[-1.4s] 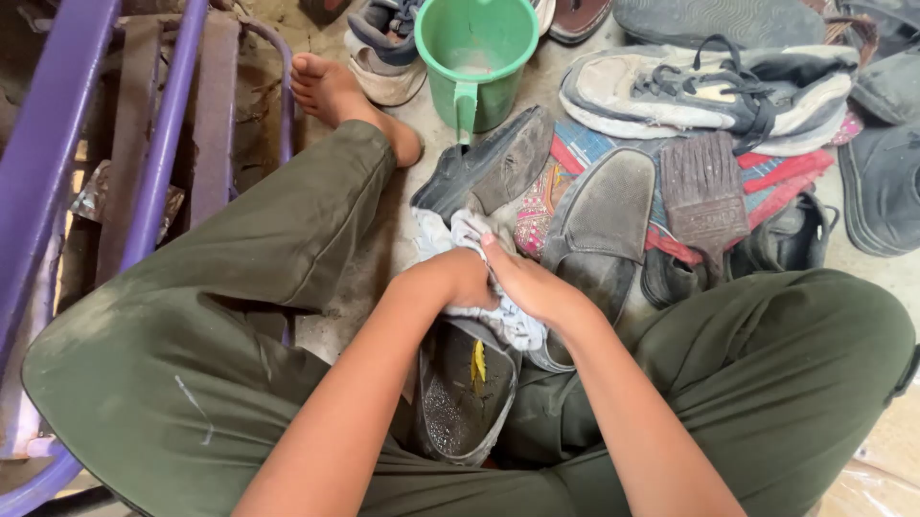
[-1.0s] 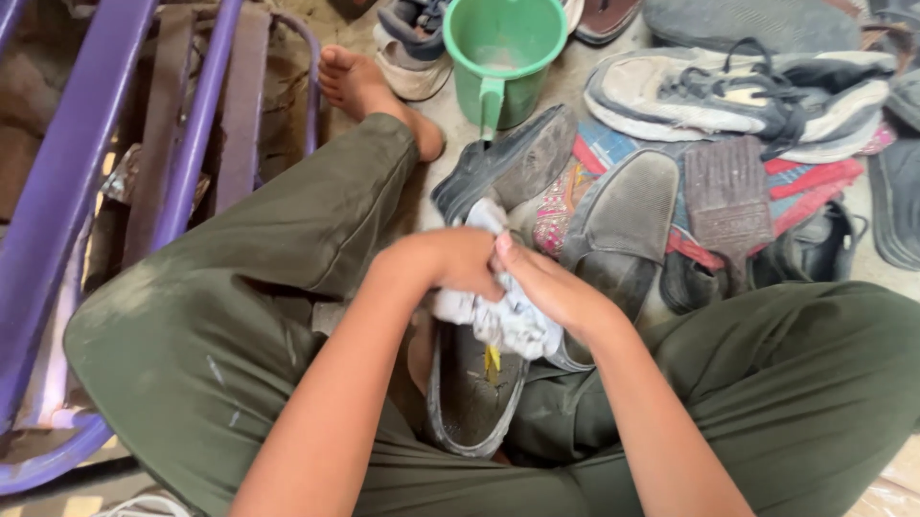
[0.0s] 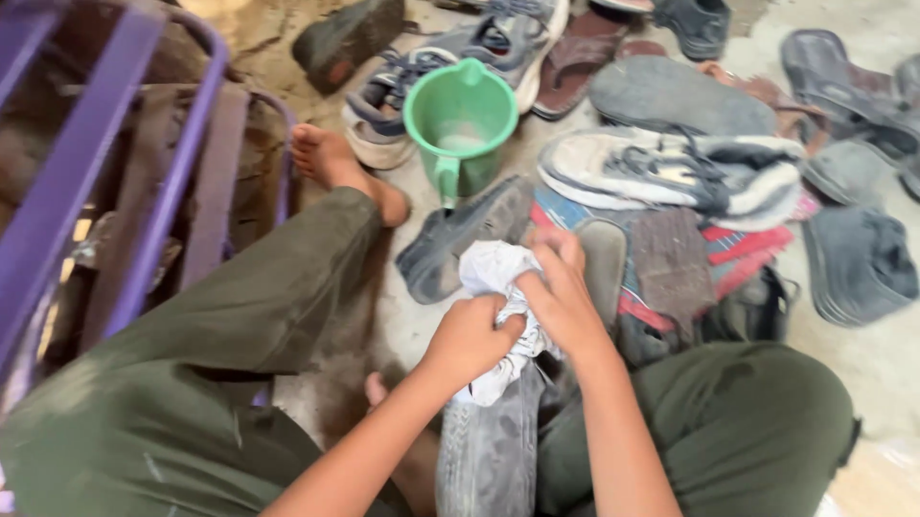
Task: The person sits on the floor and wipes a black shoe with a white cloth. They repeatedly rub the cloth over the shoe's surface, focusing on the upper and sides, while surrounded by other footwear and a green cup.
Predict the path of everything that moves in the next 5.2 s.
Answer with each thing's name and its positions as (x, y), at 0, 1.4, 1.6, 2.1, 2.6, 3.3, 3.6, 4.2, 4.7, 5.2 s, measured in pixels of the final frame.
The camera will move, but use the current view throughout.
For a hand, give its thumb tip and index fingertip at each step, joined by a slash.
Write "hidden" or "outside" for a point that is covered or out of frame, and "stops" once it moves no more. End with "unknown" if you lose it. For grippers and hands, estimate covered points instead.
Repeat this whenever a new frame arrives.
white cloth: (499, 294) (481, 454) (476, 440) (521, 410) (458, 269) (477, 277) (472, 265) (457, 320) (447, 376) (465, 411)
dusty black loafer: (492, 416) (488, 393) (491, 382) (483, 425) (477, 392) (486, 411) (486, 419) (480, 451) (465, 428) (472, 444)
left hand: (518, 317)/(501, 317) (513, 480)/(504, 422) (524, 487)/(504, 411) (508, 403)/(501, 406) (444, 252)/(436, 251) (471, 288)/(459, 297) (509, 292)/(480, 257) (481, 327)/(470, 327) (452, 377)/(442, 382) (445, 387)/(455, 391)
right hand: (519, 271)/(526, 255) (519, 438)/(524, 434) (522, 447)/(533, 441) (489, 359)/(497, 371) (457, 228)/(476, 231) (474, 311)/(484, 265) (462, 329)/(477, 268) (474, 398)/(467, 339) (460, 462)/(451, 416) (476, 485)/(467, 440)

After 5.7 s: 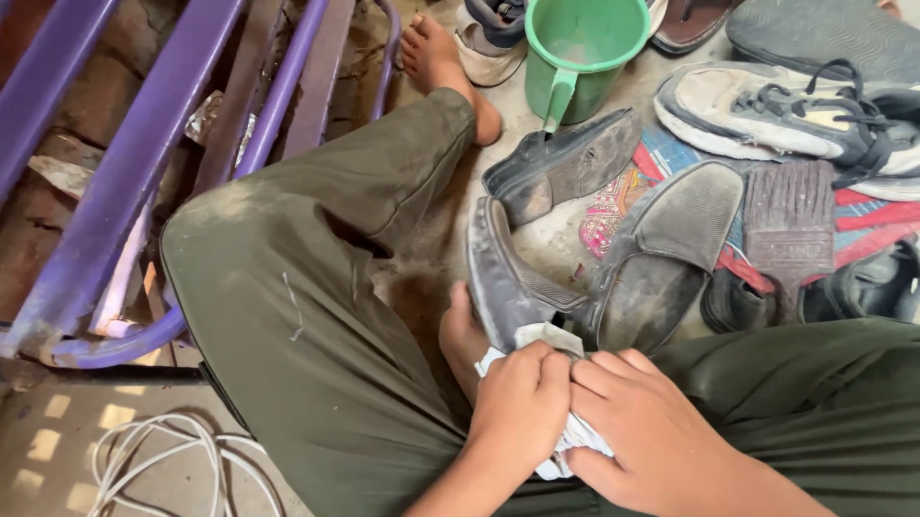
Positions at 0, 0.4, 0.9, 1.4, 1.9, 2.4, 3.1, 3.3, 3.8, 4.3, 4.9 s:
white cloth: (553, 402) (557, 382) (585, 412) (638, 476) (591, 263) (526, 154) (523, 276) (516, 309) (552, 357) (491, 232) (524, 354)
dusty black loafer: (525, 316) (537, 311) (545, 325) (553, 345) (553, 340) (546, 297) (518, 341) (490, 313) (494, 300) (515, 336) (503, 344)
left hand: (553, 352)/(561, 368) (599, 353)/(588, 372) (623, 398)/(607, 408) (628, 391)/(629, 420) (614, 158)/(599, 185) (538, 151)/(529, 163) (529, 277)/(519, 295) (523, 313)/(516, 331) (551, 275)/(541, 296) (505, 226)/(499, 229) (558, 299)/(533, 318)
right hand: (576, 464)/(565, 414) (588, 458)/(586, 392) (622, 503)/(617, 436) (648, 505)/(628, 445) (596, 262)/(588, 206) (527, 206)/(530, 161) (535, 342)/(534, 315) (534, 384)/(526, 348) (549, 349)/(557, 310) (507, 253)/(498, 246) (549, 364)/(535, 354)

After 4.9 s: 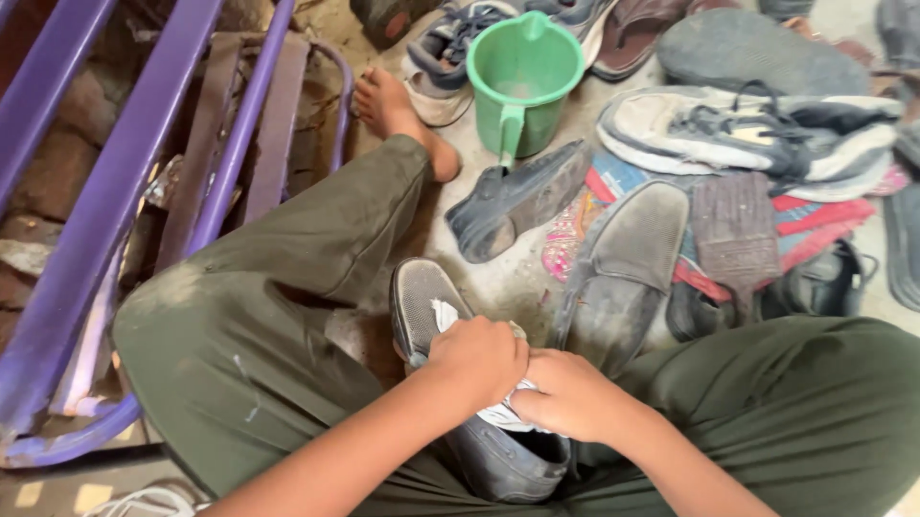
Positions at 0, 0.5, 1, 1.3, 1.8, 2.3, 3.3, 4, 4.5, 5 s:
white cloth: (496, 395) (528, 355) (483, 365) (424, 375) (492, 445) (527, 356) (499, 324) (506, 377) (489, 314) (529, 369)
dusty black loafer: (474, 388) (469, 385) (437, 419) (413, 422) (431, 380) (482, 375) (465, 356) (460, 354) (508, 375) (503, 362)
left hand: (521, 338)/(502, 357) (567, 302)/(548, 301) (499, 331)/(488, 327) (473, 336)/(444, 335) (546, 414)/(520, 417) (588, 295)/(561, 303) (521, 351)/(499, 261) (510, 421)/(493, 325) (493, 362)/(479, 279) (515, 425)/(516, 316)
right hand: (520, 403)/(508, 393) (530, 342)/(554, 323) (499, 330)/(458, 325) (449, 351)/(433, 356) (531, 454)/(514, 430) (557, 339)/(546, 326) (512, 305)/(498, 298) (548, 306)/(550, 302) (622, 290)/(610, 291) (548, 371)/(533, 331)

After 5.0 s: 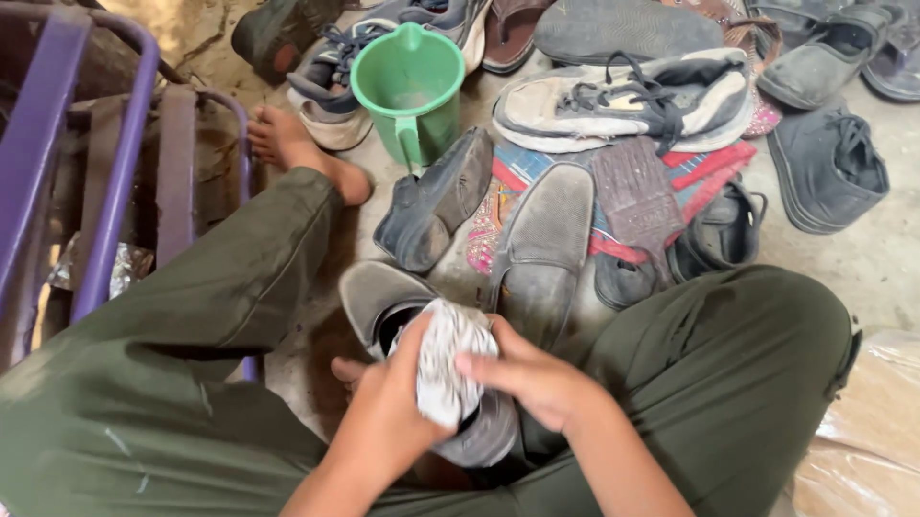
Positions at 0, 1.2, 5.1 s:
white cloth: (453, 359) (519, 272) outside
dusty black loafer: (424, 359) (562, 261) hidden
left hand: (449, 416)/(430, 310) (522, 296)/(478, 237) outside
right hand: (463, 358)/(457, 321) (578, 271)/(553, 279) outside

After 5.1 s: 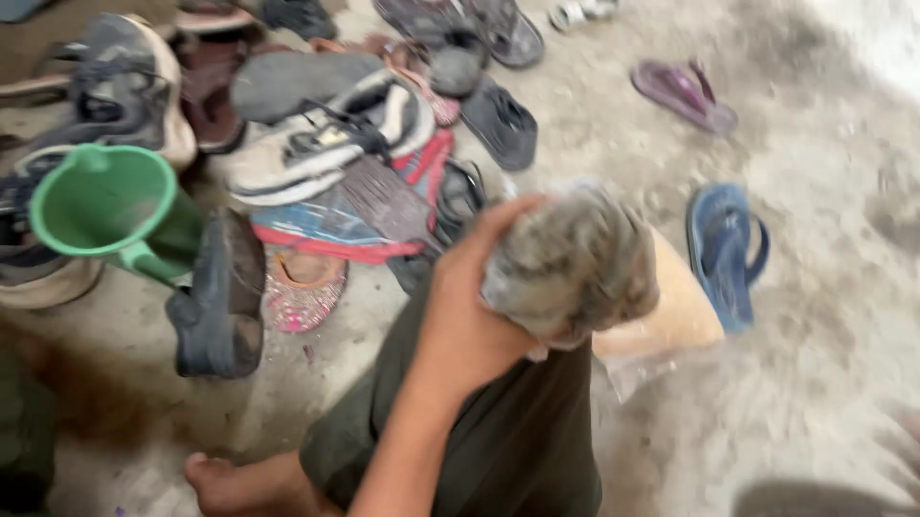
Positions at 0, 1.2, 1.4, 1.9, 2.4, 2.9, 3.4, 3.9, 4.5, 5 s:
white cloth: (571, 266) (262, 257) (270, 257) (280, 263) (131, 322) (306, 275) (304, 289) (274, 283) (252, 234) (277, 245)
black strap shoe: (220, 299) (220, 299) (220, 299) (220, 299) (220, 299) (220, 299) (220, 299) (243, 260) (255, 278) (281, 304)
left hand: (565, 317)/(538, 205) (292, 277)/(230, 231) (299, 280)/(241, 237) (307, 287)/(254, 242) (151, 320)/(90, 300) (330, 290)/(285, 253) (299, 288)/(276, 288) (279, 294)/(253, 293) (254, 250)/(228, 248) (272, 267)/(266, 256)
right hand: (847, 381)/(827, 325) (280, 237)/(265, 217) (283, 242)/(268, 223) (292, 248)/(279, 226) (396, 190)/(390, 188) (313, 256)/(305, 244) (306, 265)/(306, 264) (280, 267)/(287, 253) (271, 228)/(275, 206) (282, 257)/(273, 230)

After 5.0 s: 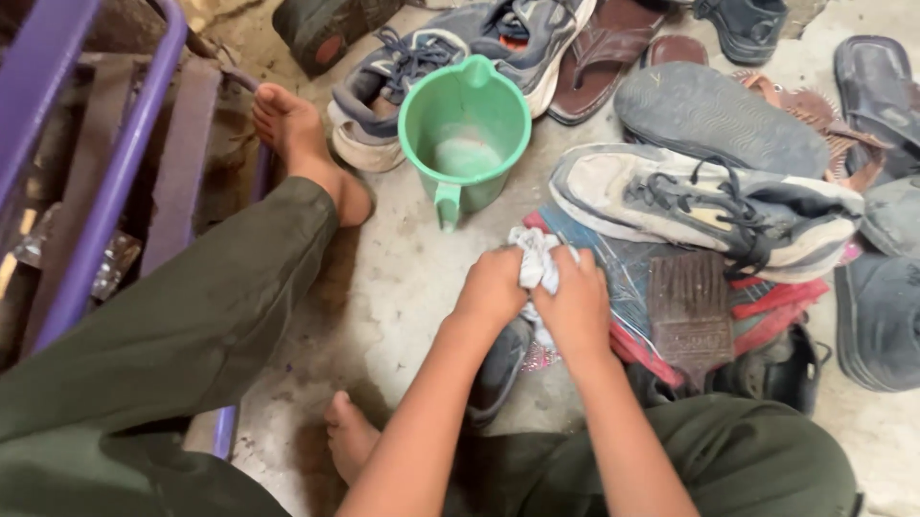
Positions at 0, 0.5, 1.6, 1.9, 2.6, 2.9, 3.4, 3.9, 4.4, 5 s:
white cloth: (539, 270) (531, 342) (526, 320) (542, 368) (544, 393) (544, 339) (536, 364) (547, 384) (493, 358) (436, 374)
black strap shoe: (506, 342) (513, 383) (500, 415) (508, 445) (502, 471) (473, 459) (478, 453) (490, 469) (468, 458) (450, 493)
left hand: (518, 286)/(520, 270) (512, 382)/(514, 367) (533, 371)/(514, 299) (535, 413)/(524, 340) (532, 439)/(531, 370) (534, 373)/(542, 303) (520, 411)/(529, 344) (533, 443)/(535, 361) (483, 394)/(464, 339) (431, 409)/(436, 360)
right hand: (536, 287)/(549, 254) (540, 376)/(544, 343) (531, 330)/(525, 293) (548, 370)/(538, 327) (544, 398)/(552, 357) (552, 342)/(571, 312) (535, 381)/(549, 344) (544, 405)/(555, 368) (510, 340)/(510, 322) (444, 396)/(456, 362)

